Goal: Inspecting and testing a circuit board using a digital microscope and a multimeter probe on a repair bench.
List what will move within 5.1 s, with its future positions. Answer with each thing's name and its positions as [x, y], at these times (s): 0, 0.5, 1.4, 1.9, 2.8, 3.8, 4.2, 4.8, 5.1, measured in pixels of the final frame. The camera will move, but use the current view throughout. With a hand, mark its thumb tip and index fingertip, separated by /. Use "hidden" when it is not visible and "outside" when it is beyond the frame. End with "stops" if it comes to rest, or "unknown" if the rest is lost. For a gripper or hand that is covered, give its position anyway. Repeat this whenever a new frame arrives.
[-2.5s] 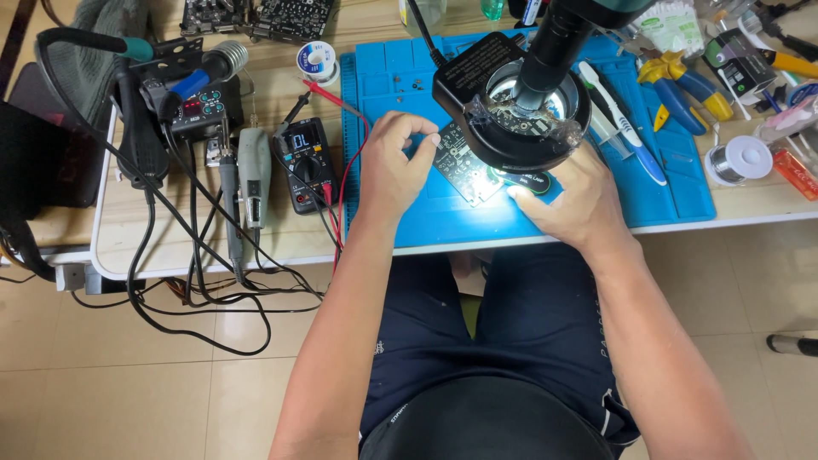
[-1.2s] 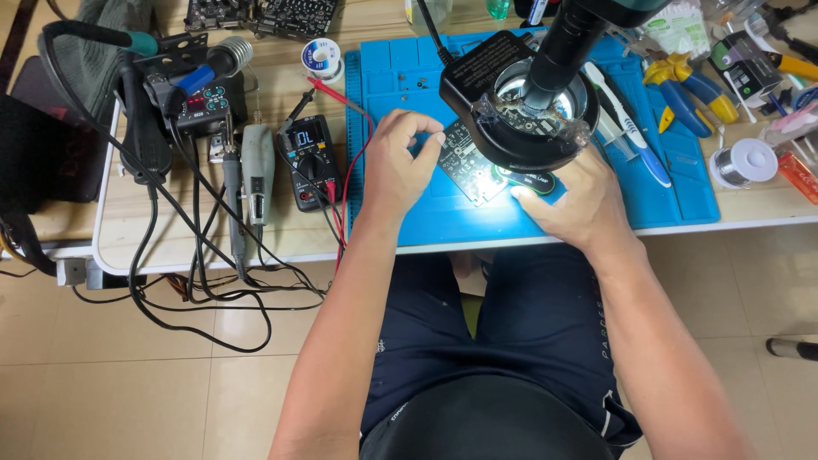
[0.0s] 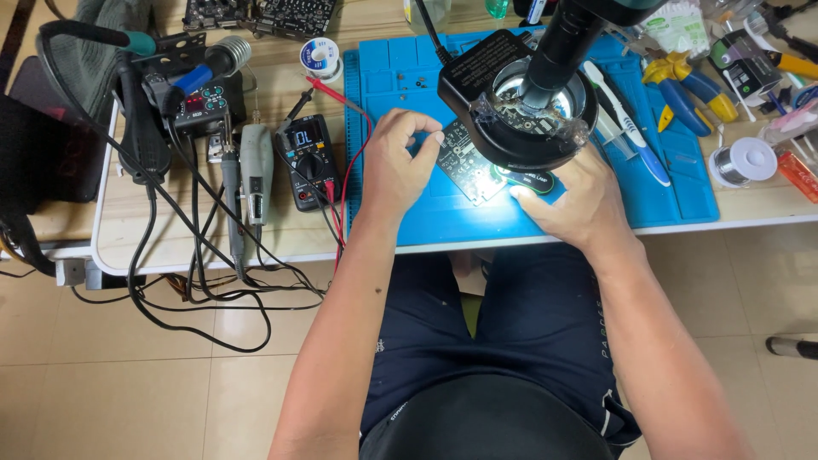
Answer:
green and black handheld light: [532, 180] [531, 180] [531, 180] [532, 179] [533, 180] [525, 174] [563, 170] stops
left hand: [440, 134]/[439, 132] [440, 133]/[439, 130] [441, 134]/[440, 130] [440, 134]/[439, 131] [440, 133]/[439, 131] [451, 147]/[454, 142] [467, 161]/[440, 127] [475, 168]/[451, 120] [476, 168]/[451, 118]
right hand: [519, 179]/[526, 164] [519, 178]/[526, 163] [520, 178]/[527, 164] [520, 177]/[527, 164] [520, 178]/[527, 163] [524, 172]/[537, 178] [552, 163]/[567, 179] [555, 166]/[568, 178] [557, 167]/[566, 178]

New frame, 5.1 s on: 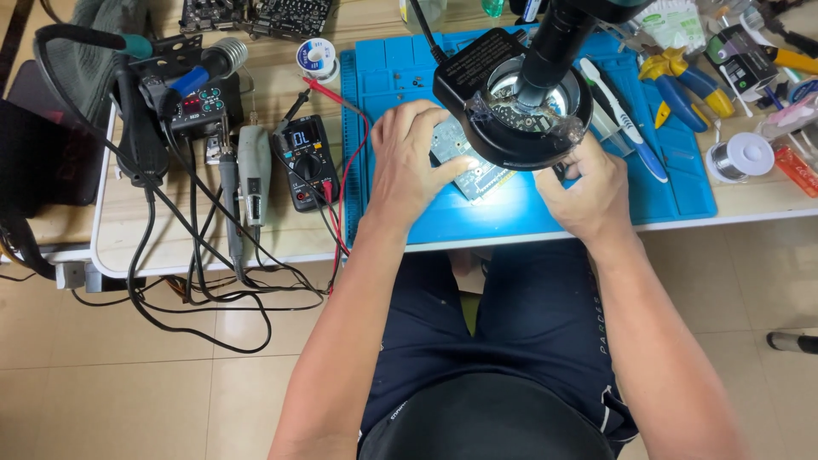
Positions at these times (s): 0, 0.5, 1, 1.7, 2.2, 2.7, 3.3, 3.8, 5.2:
green and black handheld light: [560, 170] [559, 170] [563, 169] [563, 169] [534, 174] [530, 175] stops
left hand: [474, 167]/[448, 117] [472, 166]/[448, 117] [477, 165]/[447, 115] [473, 165]/[446, 115] [471, 163]/[446, 118] [469, 165]/[445, 121] [471, 165]/[446, 122] [468, 155]/[445, 122] [453, 135]/[446, 118]
right hand: [555, 164]/[563, 175] [553, 166]/[561, 173] [556, 166]/[562, 173] [553, 167]/[559, 172] [527, 169]/[540, 170] [516, 173]/[527, 166] [514, 177]/[528, 171] [514, 178]/[526, 169] [514, 182]/[544, 177]

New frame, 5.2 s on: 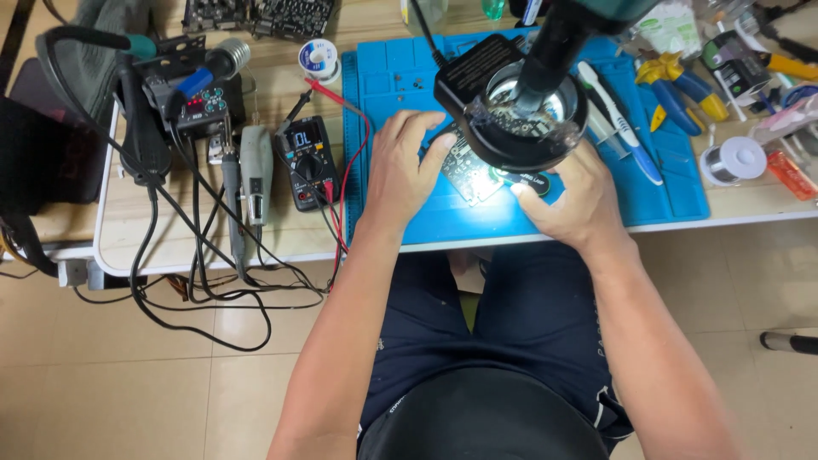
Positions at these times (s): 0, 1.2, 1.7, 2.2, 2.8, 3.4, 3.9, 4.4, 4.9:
small black circuit board: [469, 169] [446, 163] [446, 163] [446, 163] [446, 163] [446, 163] [451, 165] [444, 154] [443, 151]
green and black handheld light: [528, 181] [523, 139] stops
red and black multimeter probes: [329, 93] [334, 94] [323, 143] [286, 76] [379, 156] [418, 142] [426, 148] [419, 148] [418, 150]
left hand: [453, 137]/[446, 120] [369, 105]/[303, 80] [330, 92]/[307, 92] [297, 87]/[286, 119] [391, 184]/[390, 180] [441, 156]/[423, 131] [448, 163]/[428, 141] [440, 163]/[420, 143] [443, 166]/[421, 144]
right hand: [513, 184]/[542, 179] [507, 304]/[507, 291] [515, 304]/[514, 296] [511, 304]/[509, 299] [537, 232]/[549, 220] [528, 197]/[556, 162] [535, 199]/[554, 171] [522, 187]/[543, 151] [529, 183]/[533, 157]

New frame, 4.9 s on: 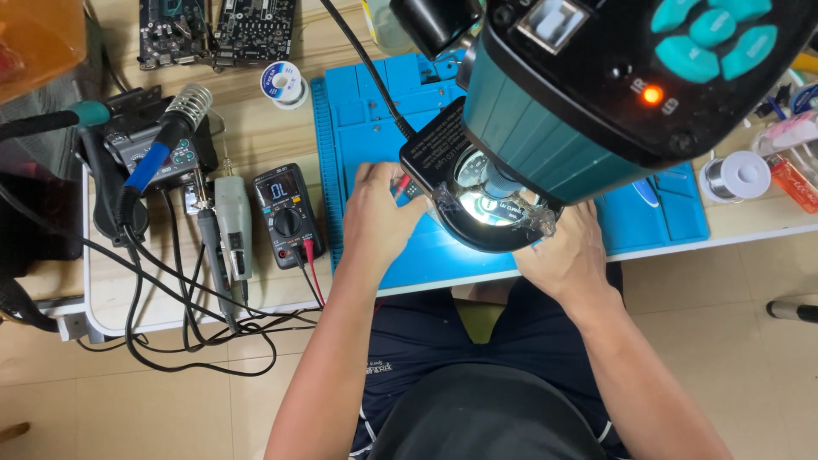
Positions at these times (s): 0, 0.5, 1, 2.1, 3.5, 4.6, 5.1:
small black circuit board: [424, 201] [430, 209] stops
red and black multimeter probes: [401, 187] [391, 165] [373, 157] stops
left hand: [427, 204]/[404, 179] [382, 177]/[381, 156] [394, 187]/[390, 163] [450, 218]/[415, 166] stops
right hand: [517, 222]/[521, 196] [526, 218]/[522, 194] [508, 212]/[501, 201] [511, 212]/[504, 194] [514, 214]/[510, 197] stops

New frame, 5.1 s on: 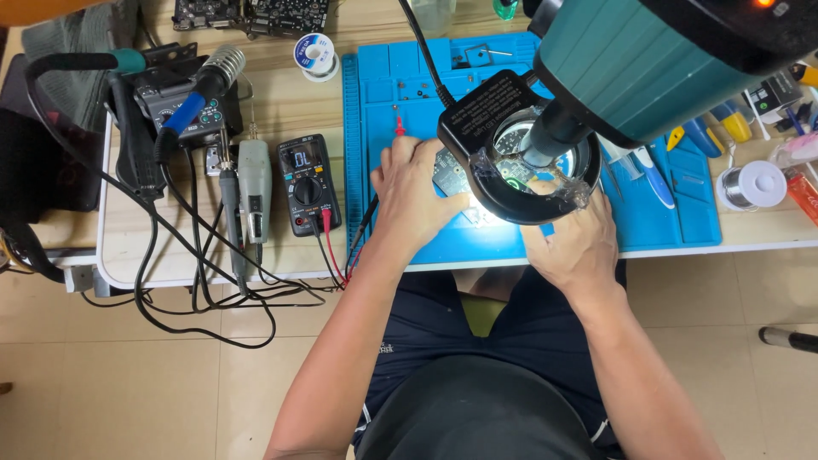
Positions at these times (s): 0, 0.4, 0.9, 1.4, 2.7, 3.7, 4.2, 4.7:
green and black handheld light: [519, 187] [519, 187] [508, 223] [507, 225] [505, 229] [504, 229] [521, 195] [544, 184]
right hand: [531, 198]/[532, 187] [528, 197]/[531, 185] [507, 217]/[513, 205] [502, 222]/[514, 205] [508, 228]/[516, 213] [508, 227]/[516, 213] [536, 202]/[539, 218] [570, 200]/[564, 201]

